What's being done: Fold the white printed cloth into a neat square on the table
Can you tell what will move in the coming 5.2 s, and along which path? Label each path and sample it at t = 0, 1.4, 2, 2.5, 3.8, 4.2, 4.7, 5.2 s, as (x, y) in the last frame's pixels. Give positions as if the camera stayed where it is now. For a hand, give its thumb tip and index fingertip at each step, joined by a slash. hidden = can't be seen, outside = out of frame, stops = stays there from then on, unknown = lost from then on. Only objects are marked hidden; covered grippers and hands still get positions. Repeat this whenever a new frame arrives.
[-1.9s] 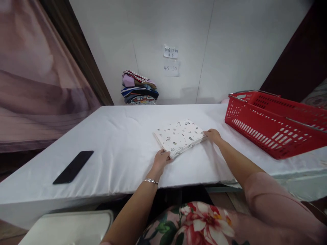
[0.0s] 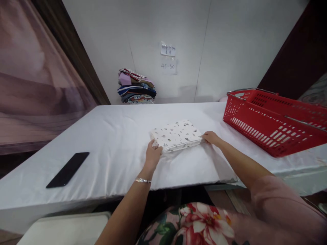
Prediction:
white printed cloth: (176, 137) (175, 140) (177, 140) (176, 140) (170, 121) (171, 129) (171, 137) (168, 140)
left hand: (162, 148)/(154, 141) (172, 147)/(168, 140) (157, 142)/(150, 138) (158, 137)/(157, 139) (151, 117)/(150, 118) (148, 136)/(150, 132) (146, 143)/(151, 139) (151, 133)/(147, 131)
right hand: (201, 137)/(202, 139) (181, 131)/(182, 126) (188, 131)/(192, 125) (189, 127)/(188, 132) (187, 111)/(185, 108) (188, 130)/(188, 123) (193, 136)/(188, 131) (182, 145)/(179, 140)

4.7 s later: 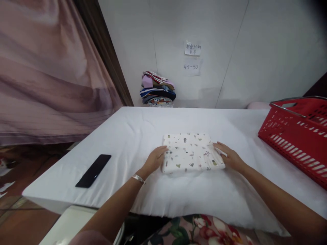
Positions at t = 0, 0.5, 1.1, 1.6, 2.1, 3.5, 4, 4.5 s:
left hand: (164, 155)/(169, 151) (169, 142)/(165, 139) (168, 138)/(165, 134) (178, 142)/(173, 136) (178, 142)/(173, 136) (178, 143)/(173, 136) (177, 143)/(173, 137) (182, 154)/(175, 146)
right hand: (218, 154)/(212, 147) (203, 163)/(200, 155) (200, 147)/(201, 140) (205, 135)/(206, 133) (206, 133)/(206, 135) (198, 149)/(200, 141) (197, 159)/(196, 149) (196, 157)/(196, 148)

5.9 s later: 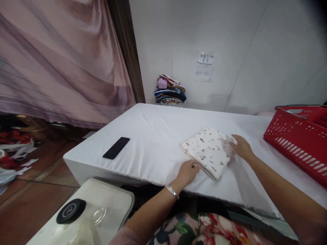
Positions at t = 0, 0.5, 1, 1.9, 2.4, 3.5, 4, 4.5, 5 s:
left hand: (200, 167)/(200, 166) (183, 148)/(183, 146) (182, 147)/(182, 147) (183, 143)/(183, 143) stops
right hand: (231, 141)/(231, 135) (197, 157)/(194, 150) (192, 152)/(188, 149) (210, 129)/(207, 128) (208, 130)/(205, 130) (210, 128)/(209, 128) (209, 129)/(208, 128) stops

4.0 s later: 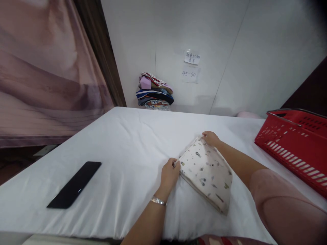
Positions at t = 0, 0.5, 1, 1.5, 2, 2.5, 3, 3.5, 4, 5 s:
right hand: (203, 138)/(202, 136) (204, 137)/(203, 138) (202, 137)/(200, 137) (204, 138)/(202, 137) (203, 137)/(201, 137) (203, 137)/(200, 135) (200, 136)/(199, 132) (201, 136)/(202, 132) (194, 142)/(194, 137) (202, 147)/(202, 140)

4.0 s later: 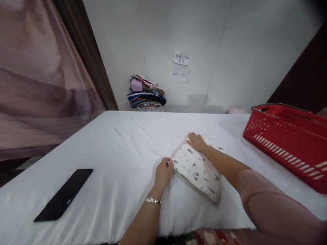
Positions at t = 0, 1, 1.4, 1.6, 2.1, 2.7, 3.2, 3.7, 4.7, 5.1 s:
left hand: (171, 161)/(173, 162) (171, 161)/(172, 162) (171, 161)/(172, 162) (171, 161)/(172, 162) (171, 161)/(172, 162) (171, 160)/(172, 162) (177, 165)/(177, 163) stops
right hand: (187, 140)/(187, 136) (194, 145)/(195, 138) (186, 149)/(187, 140) (185, 148)/(186, 140) (198, 143)/(198, 137) (212, 144)/(215, 145) (208, 136)/(207, 133) (193, 135)/(193, 137) (191, 136)/(190, 133) (184, 142)/(184, 137)

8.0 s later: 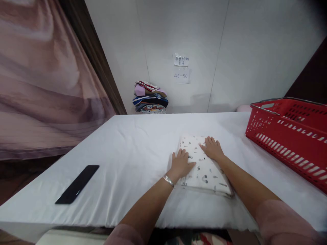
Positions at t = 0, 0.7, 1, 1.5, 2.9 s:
white printed cloth: (203, 165) (203, 167) (203, 166) (202, 163) (202, 151)
left hand: (196, 161)/(190, 152) (194, 143)/(187, 137) (194, 144)/(188, 137) (186, 147)/(180, 147) (186, 151)/(180, 148)
right hand: (201, 145)/(205, 139) (200, 146)/(203, 139) (200, 147)/(203, 140) (214, 147)/(217, 142) (213, 145)/(218, 138)

